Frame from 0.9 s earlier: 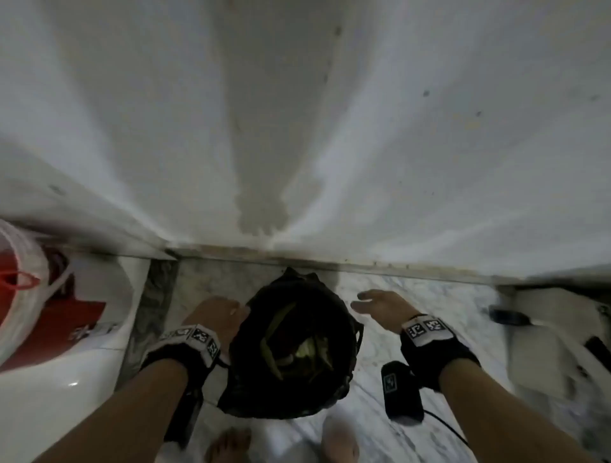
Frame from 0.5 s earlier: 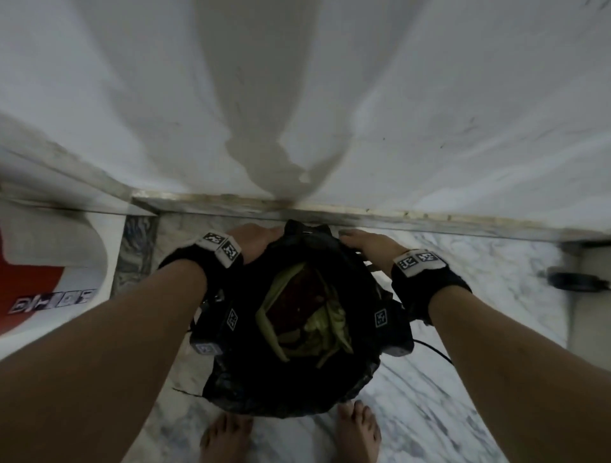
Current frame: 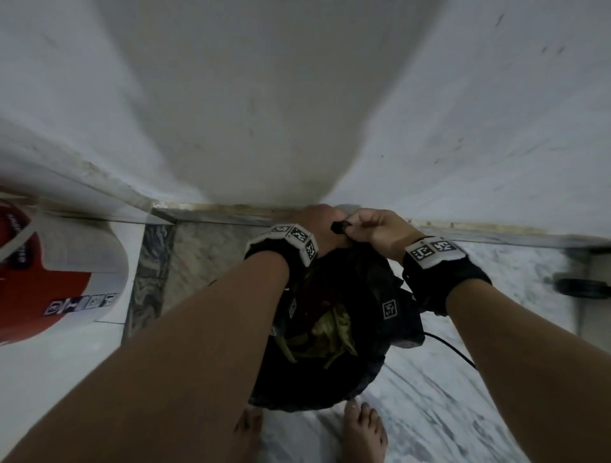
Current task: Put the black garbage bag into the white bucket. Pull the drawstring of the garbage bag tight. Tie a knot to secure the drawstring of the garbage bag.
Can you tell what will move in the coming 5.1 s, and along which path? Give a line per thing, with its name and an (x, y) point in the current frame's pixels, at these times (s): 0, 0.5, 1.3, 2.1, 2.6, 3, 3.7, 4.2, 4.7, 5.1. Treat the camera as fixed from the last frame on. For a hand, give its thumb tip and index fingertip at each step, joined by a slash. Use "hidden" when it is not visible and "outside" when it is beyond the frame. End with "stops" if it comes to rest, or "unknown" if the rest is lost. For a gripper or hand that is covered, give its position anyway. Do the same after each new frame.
black drawstring garbage bag: (320, 325) (304, 340) (324, 373) (327, 374) (334, 389) (344, 366) (319, 322) (308, 325) (317, 323) (318, 321)
left hand: (354, 241)/(345, 241) (220, 302)/(210, 311) (99, 366)/(86, 393) (112, 244)/(122, 265) (347, 286)/(349, 258) (347, 265)/(347, 255) (254, 220)/(256, 222) (224, 265)/(226, 268) (217, 275)/(222, 285) (223, 261)/(218, 269)
right hand: (345, 233)/(348, 235) (394, 304)/(392, 305) (466, 360)/(468, 369) (543, 280)/(542, 307) (360, 263)/(338, 242) (347, 250)/(313, 222) (399, 256)/(406, 272) (399, 324)/(399, 338) (454, 287)/(448, 294) (440, 284)/(441, 292)

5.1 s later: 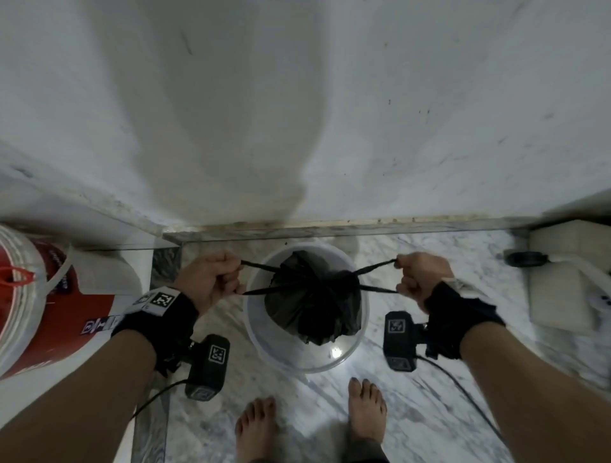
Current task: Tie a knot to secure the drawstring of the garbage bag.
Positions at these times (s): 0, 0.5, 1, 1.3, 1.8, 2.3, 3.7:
black drawstring garbage bag: (313, 298) (313, 306) (305, 303) (305, 302) (312, 305) (317, 317) (313, 303)
left hand: (238, 262)/(237, 267) (257, 299)/(246, 310) (245, 285)/(243, 273) (264, 264)/(262, 269) (279, 251)/(294, 263) (323, 265)/(335, 260) (269, 262)/(278, 263)
right hand: (399, 261)/(398, 266) (379, 277)/(392, 285) (365, 288)/(350, 283) (345, 299)/(351, 304) (351, 259)/(338, 262) (320, 259)/(315, 231) (362, 262)/(362, 257)

